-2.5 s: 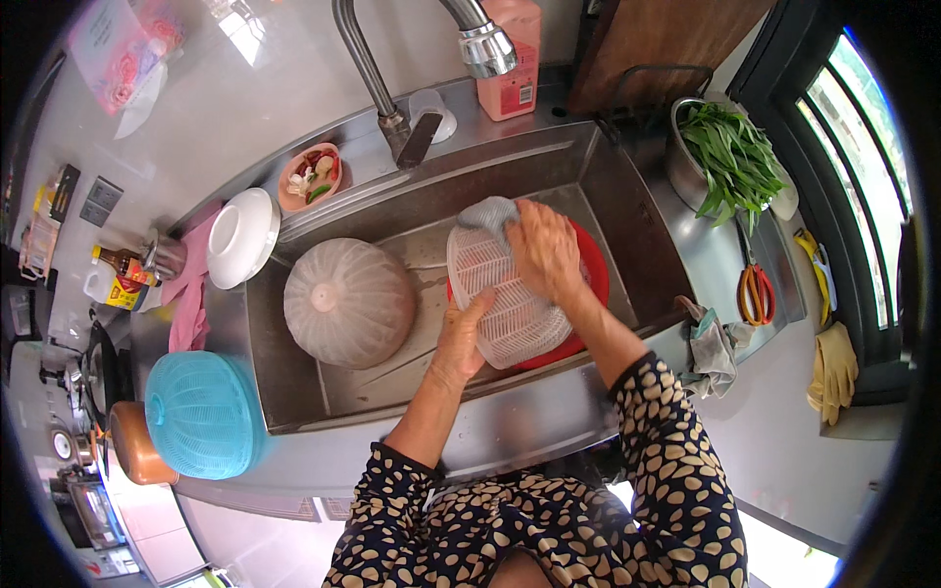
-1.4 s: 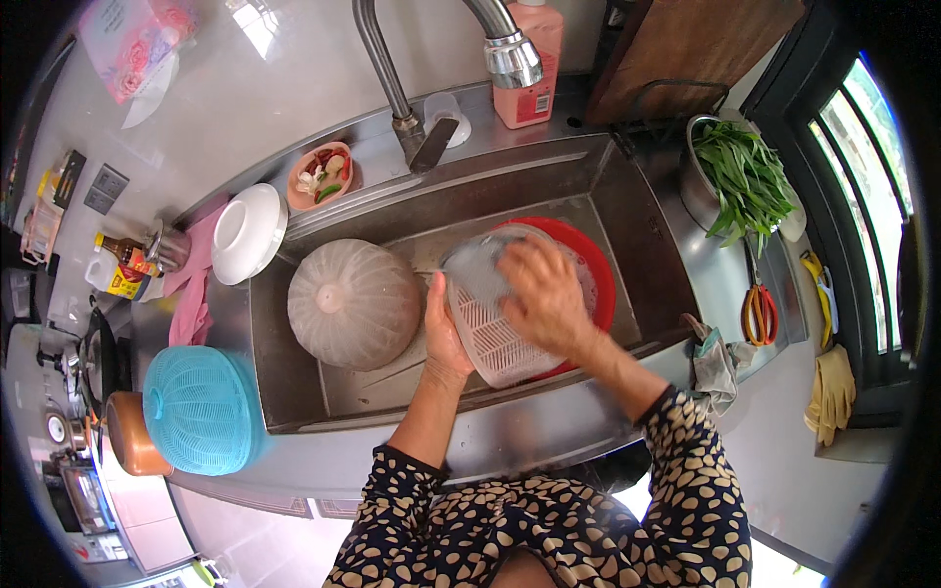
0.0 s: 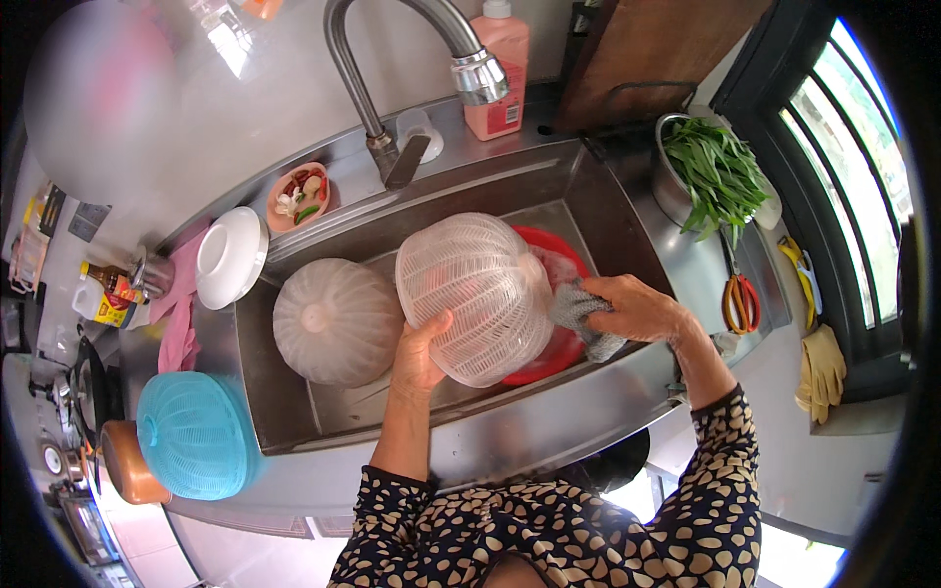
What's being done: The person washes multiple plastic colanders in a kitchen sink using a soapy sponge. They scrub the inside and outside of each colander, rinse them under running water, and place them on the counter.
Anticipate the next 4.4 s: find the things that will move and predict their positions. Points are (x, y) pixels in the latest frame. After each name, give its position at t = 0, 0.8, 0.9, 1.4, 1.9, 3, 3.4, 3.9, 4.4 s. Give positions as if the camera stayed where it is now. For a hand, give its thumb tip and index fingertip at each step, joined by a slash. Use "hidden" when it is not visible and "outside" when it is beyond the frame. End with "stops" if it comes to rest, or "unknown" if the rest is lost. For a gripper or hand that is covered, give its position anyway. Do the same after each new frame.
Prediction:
translucent white plastic colander: (473, 298) (478, 315) (480, 311) (492, 309) (497, 313) (493, 310) (484, 298) (465, 282) (496, 291)
grey scrubbing cloth: (584, 316) (478, 252) (462, 288) (480, 226) (442, 272) (500, 221) (555, 269) (557, 346) (482, 294)
left hand: (449, 315)/(453, 288) (450, 319)/(454, 291) (451, 319)/(455, 291) (470, 318)/(483, 297) (439, 298)/(487, 291) (470, 318)/(467, 292) (427, 316)/(434, 286) (418, 311)/(417, 269) (459, 308)/(476, 293)
right hand: (589, 322)/(576, 299) (489, 282)/(490, 256) (484, 321)/(476, 292) (491, 236)/(483, 217) (458, 277)/(450, 263) (512, 238)/(514, 229) (537, 257)/(534, 248) (567, 342)/(546, 334) (480, 334)/(477, 302)

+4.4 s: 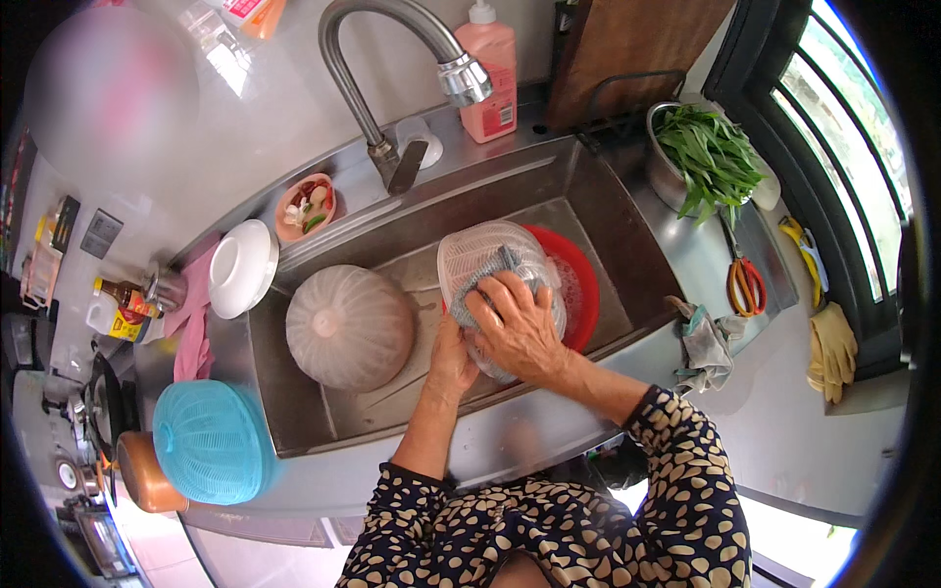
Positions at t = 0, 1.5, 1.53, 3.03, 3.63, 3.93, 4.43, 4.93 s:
translucent white plastic colander: (497, 287) (496, 304) (497, 304) (472, 293) (499, 290) (508, 302) (509, 287) (522, 299)
grey scrubbing cloth: (482, 290) (468, 281) (468, 278) (539, 271) (515, 340) (494, 291) (484, 272) (552, 239)
left hand: (461, 306)/(477, 291) (467, 312)/(479, 294) (467, 312)/(480, 294) (421, 306)/(440, 286) (489, 320)/(478, 284) (506, 330)/(493, 289) (510, 341)/(504, 309) (521, 345)/(517, 306)
right hand: (483, 328)/(478, 297) (485, 313)/(473, 286) (487, 308)/(476, 280) (549, 318)/(528, 292) (527, 326)/(514, 293) (487, 256)/(483, 235) (471, 332)/(459, 313) (549, 236)/(545, 221)

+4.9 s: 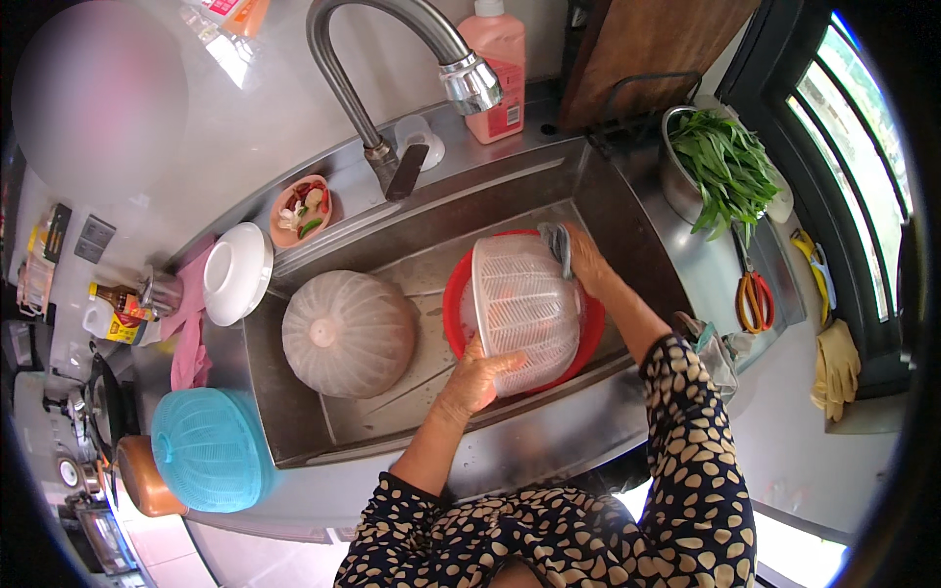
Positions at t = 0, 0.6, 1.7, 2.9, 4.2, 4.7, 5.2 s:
grey scrubbing cloth: (556, 245) (607, 293) (503, 327) (537, 349) (521, 355) (478, 291) (478, 355)
left hand: (523, 359)/(519, 318) (550, 363)/(564, 333) (471, 316)/(456, 270) (451, 313)/(450, 287) (456, 305)/(451, 290) (457, 316)/(448, 296) (455, 305)/(449, 294)
right hand: (553, 243)/(549, 227) (626, 282)/(623, 250) (490, 351)/(484, 323) (549, 334)/(543, 327) (537, 356)/(522, 349) (488, 292)/(494, 277) (480, 361)/(459, 348)

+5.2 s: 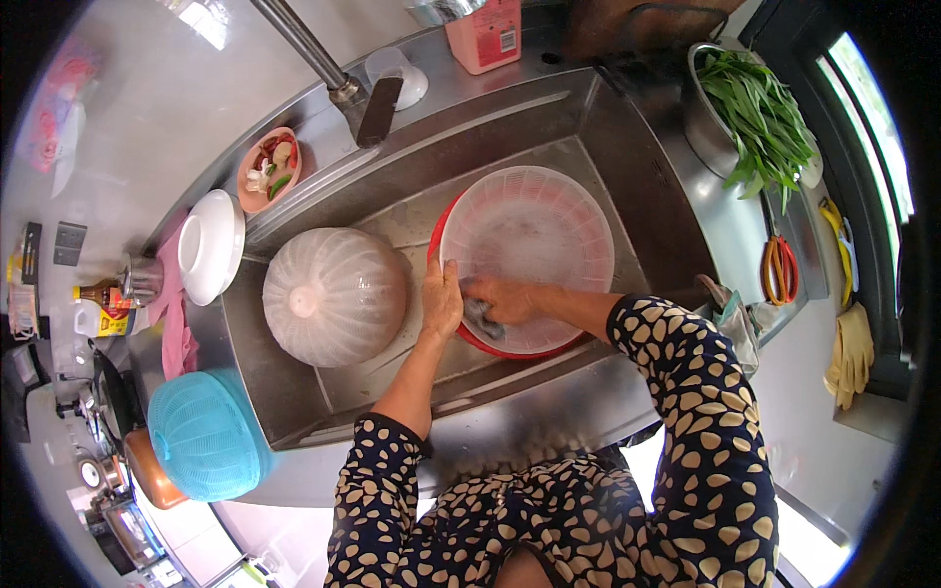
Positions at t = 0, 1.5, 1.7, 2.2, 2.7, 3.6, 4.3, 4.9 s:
grey scrubbing cloth: (479, 312) (509, 223) (521, 221) (504, 268) (530, 294) (529, 325) (619, 253) hidden
left hand: (452, 259)/(445, 245) (442, 283)/(443, 220) (435, 278)/(436, 224) (440, 282)/(441, 239) (443, 282)/(444, 246) (471, 289)/(463, 246) (521, 300)/(511, 315) (502, 250)/(509, 257)
right hand: (482, 319)/(458, 303) (522, 218)/(510, 211) (547, 237)/(544, 233) (517, 270)/(505, 257) (552, 322)/(549, 314) (558, 334)/(538, 324) (628, 269)/(629, 244) (561, 290)/(534, 259)

